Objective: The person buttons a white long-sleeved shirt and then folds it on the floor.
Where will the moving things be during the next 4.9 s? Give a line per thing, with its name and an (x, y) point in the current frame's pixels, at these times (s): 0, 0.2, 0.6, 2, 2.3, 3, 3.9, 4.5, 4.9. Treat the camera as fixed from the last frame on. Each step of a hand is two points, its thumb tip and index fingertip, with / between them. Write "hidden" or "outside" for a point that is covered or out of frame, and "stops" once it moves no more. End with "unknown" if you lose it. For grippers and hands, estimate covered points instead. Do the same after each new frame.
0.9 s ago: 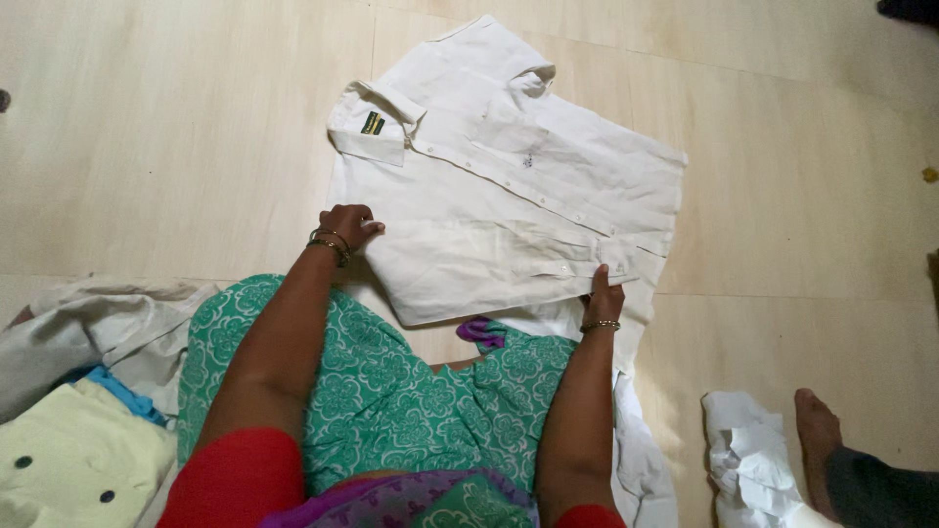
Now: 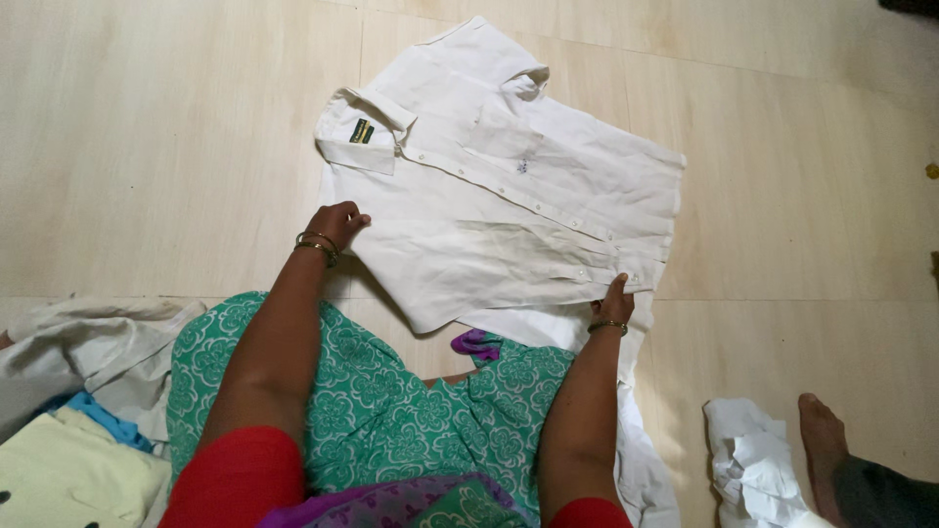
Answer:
white long-sleeved shirt: (496, 202) (495, 203) (496, 205) (481, 218) (483, 214) (481, 175) (471, 201) (472, 209) (471, 211)
left hand: (369, 219)/(356, 223) (370, 220)/(354, 213) (429, 257)/(428, 223) (403, 289)/(399, 249) (406, 287)/(402, 253) (415, 242)/(408, 210) (402, 281)/(392, 246) (396, 276)/(384, 245) (396, 280)/(383, 247)
right hand: (626, 269)/(617, 272) (624, 270)/(620, 275) (591, 269)/(629, 267) (549, 292)/(574, 282) (556, 287)/(579, 274) (551, 245)/(578, 229) (547, 278)/(573, 261) (593, 290)/(605, 287) (584, 300)/(600, 299)

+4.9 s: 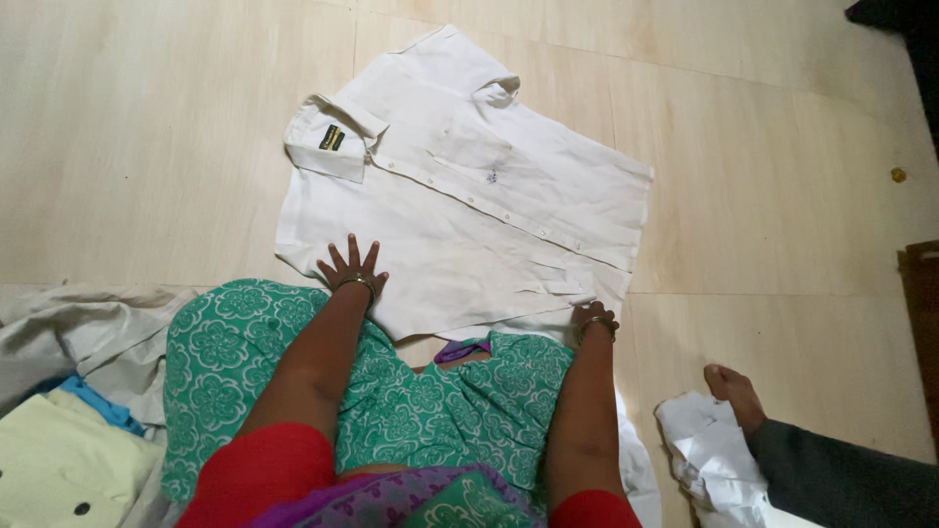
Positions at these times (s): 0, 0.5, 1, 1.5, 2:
left hand: (387, 274)/(375, 241) (401, 281)/(394, 250) (441, 370)/(452, 336) (473, 478)/(483, 481) (415, 303)/(412, 295)
right hand: (572, 295)/(588, 295) (572, 299)/(590, 297) (568, 298)/(584, 295) (555, 297)/(567, 292) (466, 305)/(472, 280)

